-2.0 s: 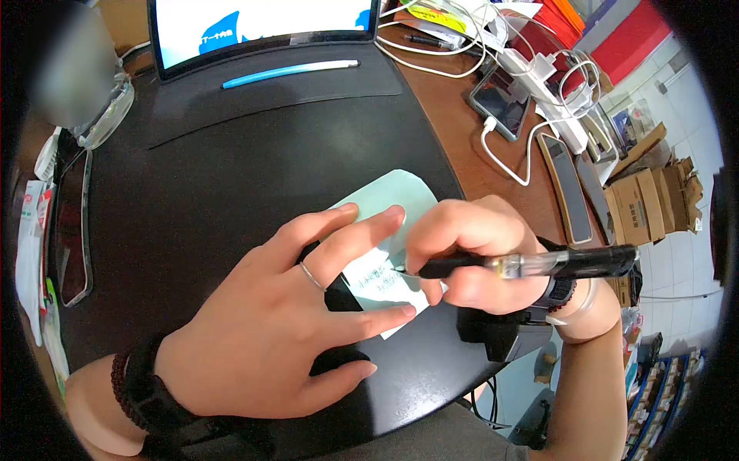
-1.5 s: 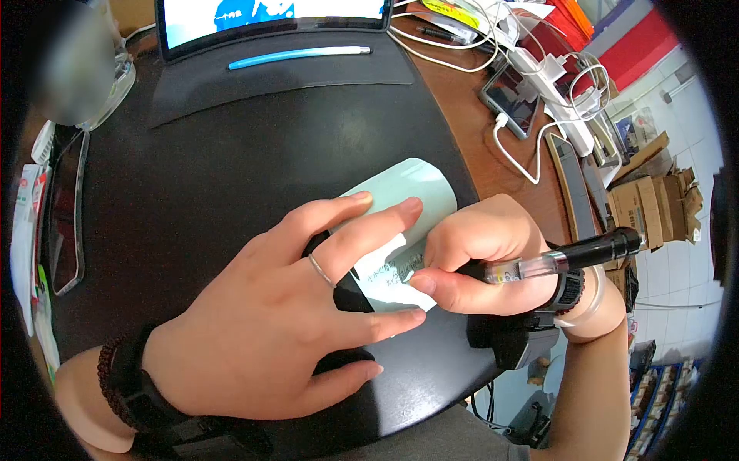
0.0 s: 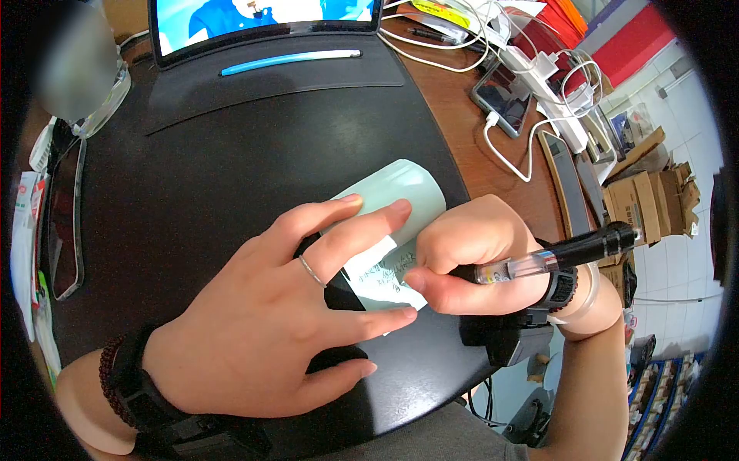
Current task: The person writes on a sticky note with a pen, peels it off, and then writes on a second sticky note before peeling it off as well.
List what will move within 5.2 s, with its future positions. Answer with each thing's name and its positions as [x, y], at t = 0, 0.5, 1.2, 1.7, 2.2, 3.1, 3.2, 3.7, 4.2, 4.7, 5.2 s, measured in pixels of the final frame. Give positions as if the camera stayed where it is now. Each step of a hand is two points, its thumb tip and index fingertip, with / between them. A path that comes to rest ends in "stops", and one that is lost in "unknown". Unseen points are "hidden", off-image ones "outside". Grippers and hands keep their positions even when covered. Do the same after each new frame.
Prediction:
black and clear pen: [527, 264] [528, 257] [527, 258] [527, 252] [537, 253] [524, 247] [524, 247] [523, 248] [526, 247] [529, 241] [530, 242]
right hand: [413, 287]/[455, 274] [418, 281]/[460, 269] [417, 281]/[457, 272] [421, 272]/[458, 265] [430, 283]/[437, 265] [412, 266]/[460, 256] [410, 262]/[458, 256] [411, 263]/[459, 257] [413, 264]/[462, 258] [416, 255]/[461, 250] [416, 257]/[461, 252]

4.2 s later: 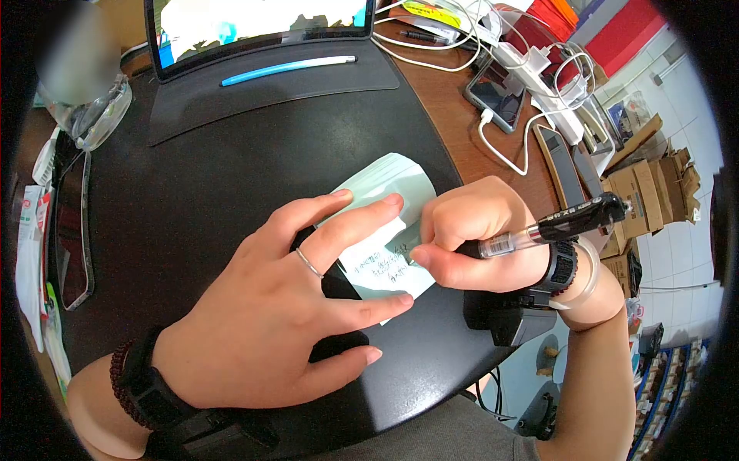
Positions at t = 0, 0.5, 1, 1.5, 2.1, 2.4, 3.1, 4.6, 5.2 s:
black and clear pen: [522, 237] [525, 231] [526, 232] [525, 228] [525, 227] [525, 227] [546, 210] [524, 223] [525, 218]
right hand: [415, 259]/[462, 250] [417, 249]/[460, 243] [417, 252]/[461, 245] [418, 247]/[460, 241] [420, 246]/[465, 241] [420, 247]/[465, 242] [474, 200]/[453, 232] [427, 261]/[464, 242] [427, 254]/[465, 239]

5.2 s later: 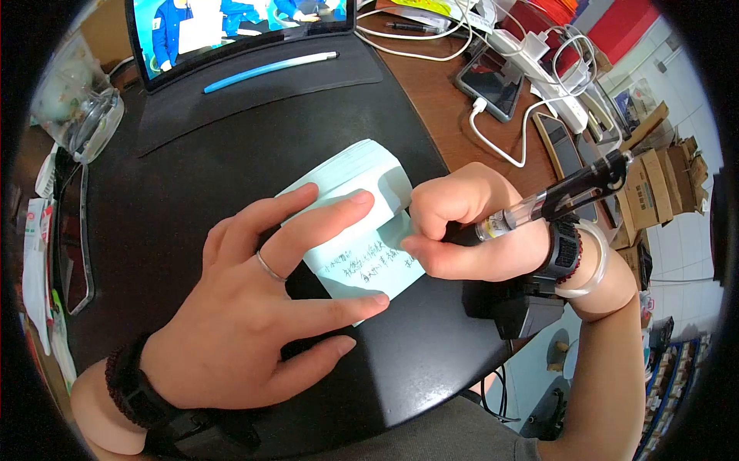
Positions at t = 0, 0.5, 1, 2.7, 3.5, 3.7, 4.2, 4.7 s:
black and clear pen: [516, 216] [516, 215] [519, 213] [526, 204] [528, 230] [526, 232] [526, 225] [526, 221]
right hand: [407, 257]/[449, 239] [408, 256]/[450, 238] [410, 251]/[452, 235] [418, 236]/[457, 227] [413, 268]/[459, 258] [410, 266]/[456, 248] [415, 262]/[458, 243] [420, 262]/[458, 243]

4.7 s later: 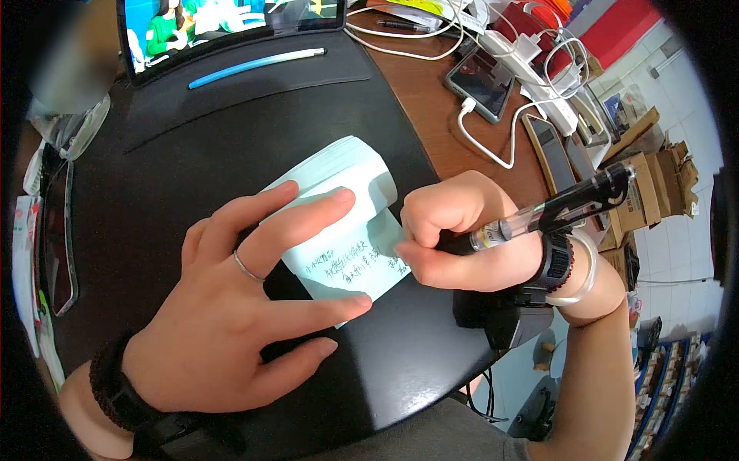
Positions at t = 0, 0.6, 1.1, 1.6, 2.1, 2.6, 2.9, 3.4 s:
black and clear pen: [515, 224] [515, 219] [509, 215] [511, 211] [514, 200] [558, 157] [540, 130] [382, 260]
mint green sticky note pad: [337, 229] [338, 227] [340, 229] [340, 229] [342, 230] [355, 238] [359, 247] [355, 237]
left hand: [293, 351]/[348, 319] [294, 353]/[350, 317] [294, 354]/[350, 319] [296, 352]/[348, 319] [292, 351]/[348, 315] [343, 333]/[369, 266] [332, 315]/[354, 271] [306, 244]/[299, 241]
right hand: [404, 265]/[444, 246] [413, 260]/[448, 244] [418, 258]/[452, 241] [415, 250]/[456, 234] [410, 249]/[460, 235] [438, 140]/[485, 163] [436, 125]/[474, 142] [440, 211]/[432, 187]

